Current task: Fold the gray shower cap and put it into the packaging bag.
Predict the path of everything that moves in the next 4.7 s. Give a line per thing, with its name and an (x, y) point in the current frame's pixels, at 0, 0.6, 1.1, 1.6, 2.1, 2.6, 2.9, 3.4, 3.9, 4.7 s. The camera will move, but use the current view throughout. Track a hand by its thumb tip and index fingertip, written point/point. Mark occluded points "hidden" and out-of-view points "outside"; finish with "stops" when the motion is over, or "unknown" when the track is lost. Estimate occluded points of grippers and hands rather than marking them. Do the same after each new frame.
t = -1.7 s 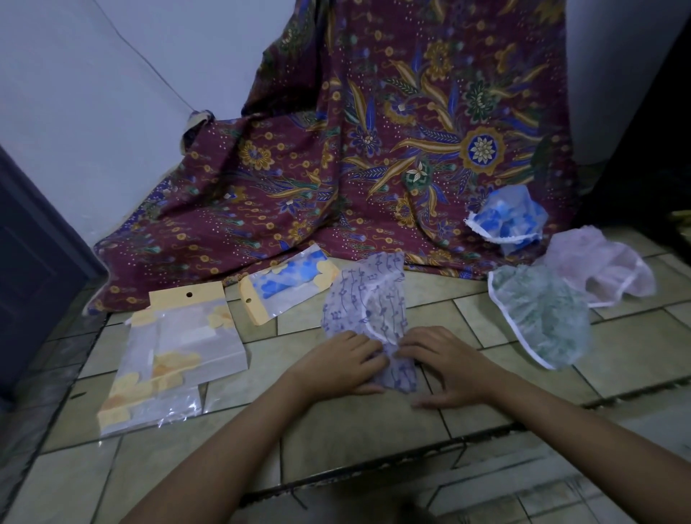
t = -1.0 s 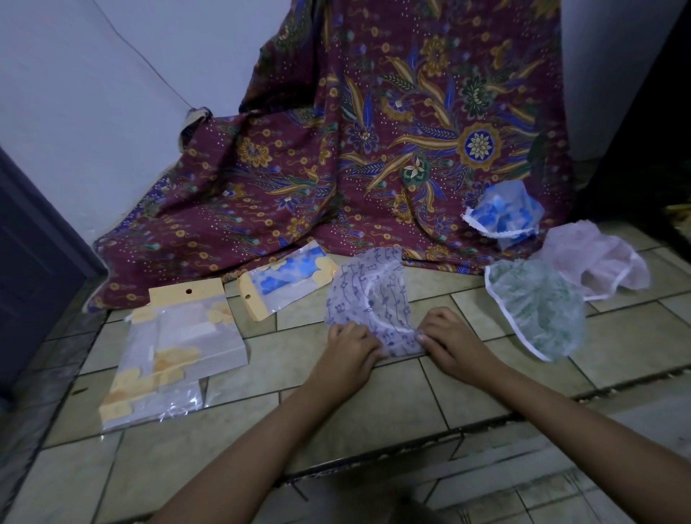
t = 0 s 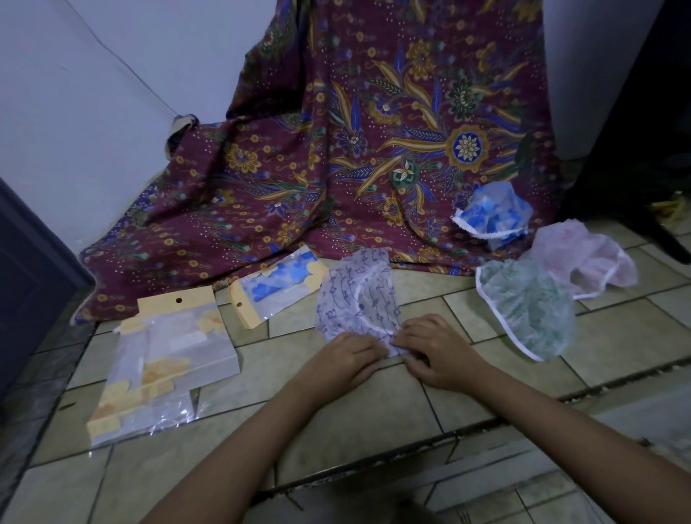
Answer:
gray patterned shower cap: (360, 299) (368, 298) (374, 302) (375, 304) (373, 301) (377, 299) (389, 305) (392, 306) (383, 308) (394, 318)
left hand: (381, 360)/(385, 352) (381, 344)/(381, 340) (371, 324)/(365, 341) (375, 321)/(361, 328) (378, 346)/(383, 343) (378, 330)/(373, 327) (380, 318)/(375, 325) (377, 338)/(374, 322) (372, 349)/(379, 332) (370, 313)/(360, 327)
right hand: (405, 353)/(394, 345) (408, 326)/(401, 325) (415, 323)/(409, 312) (412, 325)/(410, 323) (414, 336)/(404, 340) (405, 325)/(405, 331) (413, 318)/(412, 321) (413, 333)/(422, 324) (403, 336)/(403, 328) (409, 318)/(419, 323)

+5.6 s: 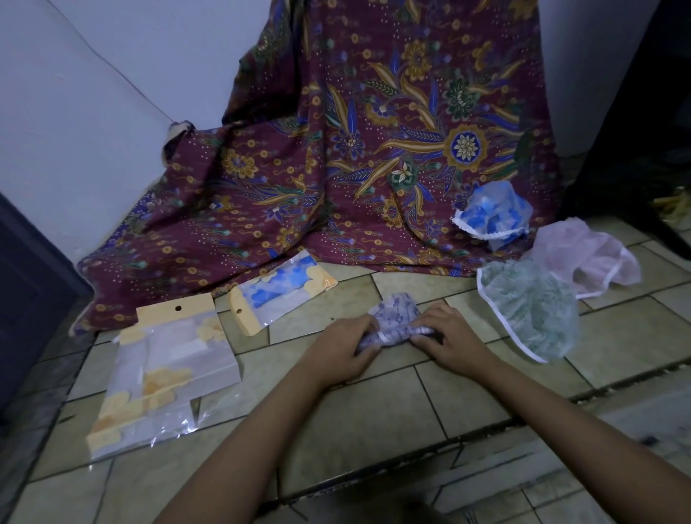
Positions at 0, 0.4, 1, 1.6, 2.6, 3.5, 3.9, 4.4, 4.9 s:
gray patterned shower cap: (394, 322) (400, 328) (398, 330) (401, 325) (370, 318) (331, 321) (339, 323) (348, 346) (345, 341)
clear packaging bag with yellow header: (188, 345) (188, 345) (188, 345) (188, 345) (188, 345) (204, 342) (201, 289) (253, 279) (279, 277)
left hand: (381, 340)/(378, 327) (381, 324)/(376, 328) (396, 345)/(386, 325) (378, 331)/(375, 338) (325, 333)/(321, 307) (224, 359)/(189, 351) (216, 324)/(201, 301) (277, 303)/(255, 287) (307, 296)/(288, 282)
right hand: (409, 333)/(407, 328) (414, 324)/(416, 315) (411, 341)/(409, 325) (417, 319)/(416, 312) (385, 313)/(374, 301) (354, 335)/(361, 340) (351, 323)/(342, 312) (359, 327)/(363, 345) (350, 324)/(347, 343)

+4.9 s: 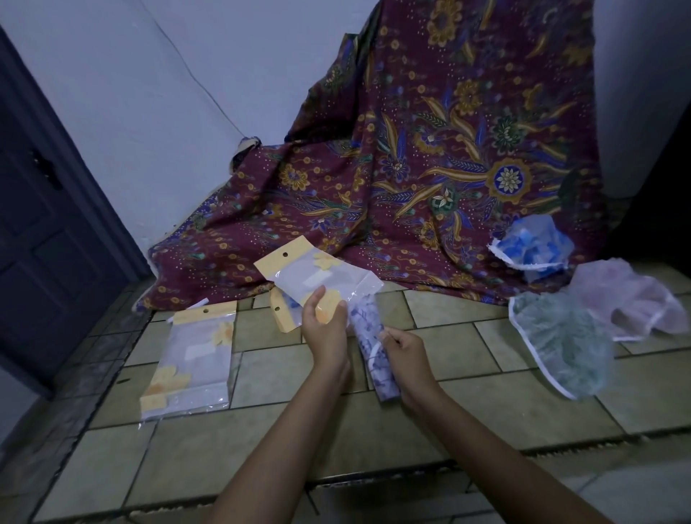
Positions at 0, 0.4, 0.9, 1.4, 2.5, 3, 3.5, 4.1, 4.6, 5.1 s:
gray patterned shower cap: (374, 348) (379, 343) (379, 338) (367, 327) (374, 303) (360, 299) (345, 302) (357, 306) (368, 305) hidden
clear packaging bag with yellow header: (320, 281) (324, 281) (321, 304) (302, 299) (349, 297) (361, 300) (349, 304) (356, 307) (366, 301) (372, 306)
left hand: (343, 301)/(327, 286) (356, 304)/(353, 297) (367, 316)/(359, 311) (350, 308)/(338, 299) (393, 318)/(376, 299) (395, 321)/(386, 301) (373, 321)/(367, 302) (367, 337)/(359, 309) (347, 320)/(343, 316) (336, 287)/(339, 283)
right hand: (380, 333)/(375, 351) (384, 326)/(382, 328) (389, 323)/(376, 320) (379, 328)/(369, 323) (392, 319)/(402, 313) (389, 318)/(393, 322) (419, 309)/(408, 304) (384, 331)/(382, 305) (403, 312)/(396, 306) (400, 278)/(401, 278)

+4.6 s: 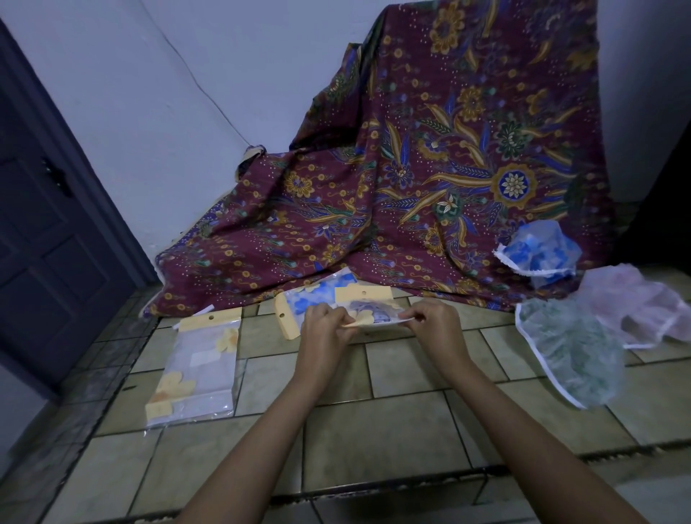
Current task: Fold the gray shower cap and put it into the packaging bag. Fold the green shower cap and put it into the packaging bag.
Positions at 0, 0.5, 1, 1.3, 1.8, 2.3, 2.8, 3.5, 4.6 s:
gray patterned shower cap: (373, 312) hidden hidden hidden hidden hidden (296, 305) (311, 311) (311, 311)
clear packaging bag with yellow header: (370, 308) (377, 312) (378, 334) (381, 337) (377, 347) (361, 319) (297, 305) (312, 311) (312, 311)
green patterned shower cap: (571, 350) (571, 350) (571, 350) (571, 350) (571, 350) (571, 350) (571, 350) (571, 350) (477, 377)
left hand: (351, 327)/(348, 323) (340, 294)/(343, 290) (369, 295)/(371, 291) (374, 305)/(364, 297) (354, 317)/(355, 303) (344, 305)/(352, 284) (333, 296)/(339, 270) (371, 328)/(361, 313) (440, 354)/(427, 348)
right hand: (408, 319)/(401, 313) (404, 285)/(405, 285) (401, 275)/(397, 272) (370, 303)/(377, 292) (383, 311)/(382, 298) (391, 295)/(384, 289) (385, 319)/(383, 314) (430, 352)/(427, 324) (502, 334)/(493, 331)

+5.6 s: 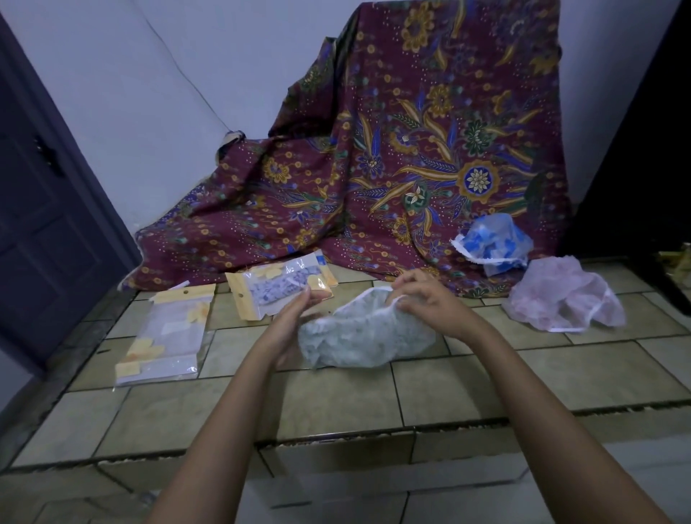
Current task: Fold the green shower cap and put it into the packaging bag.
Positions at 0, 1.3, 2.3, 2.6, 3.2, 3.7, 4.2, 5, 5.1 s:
green patterned shower cap: (365, 332) (356, 277) (347, 319) (348, 305) (362, 318) (347, 323) (355, 328) (361, 318) (361, 331)
left hand: (309, 283)/(331, 298) (302, 280)/(296, 280) (335, 253)/(328, 258) (321, 242)/(315, 251) (322, 251)/(322, 255) (305, 282)/(309, 266) (340, 248)/(331, 261) (306, 261)/(299, 257) (312, 262)/(301, 265)
right hand: (391, 302)/(383, 308) (425, 287)/(422, 283) (406, 256)/(392, 256) (395, 260)/(389, 267) (398, 252)/(393, 245) (391, 280)/(401, 298) (396, 266)/(393, 261) (415, 298)/(416, 292) (414, 307)/(414, 301)

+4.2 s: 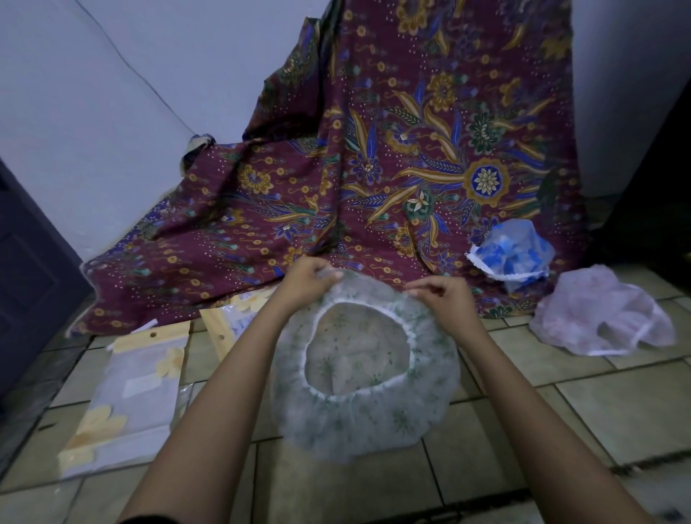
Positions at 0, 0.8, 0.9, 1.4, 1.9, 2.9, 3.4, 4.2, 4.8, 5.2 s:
green patterned shower cap: (364, 365) (369, 352) (371, 368) (379, 384) (372, 382) (375, 382) (374, 384) (366, 384) (376, 382) (374, 342)
left hand: (341, 273)/(330, 288) (301, 289)/(291, 285) (307, 291)/(294, 294) (351, 334)/(332, 332) (377, 377)/(359, 323) (359, 399)/(342, 339) (315, 409)/(316, 349) (263, 386)/(300, 359) (286, 397)/(292, 375) (290, 356)/(279, 371)
right hand: (409, 291)/(405, 284) (433, 326)/(431, 317) (433, 338)/(430, 328) (371, 338)/(367, 300) (373, 349)/(386, 320) (372, 446)/(358, 367) (432, 416)/(411, 352) (458, 388)/(444, 361) (465, 395)/(442, 361) (454, 344)/(466, 365)

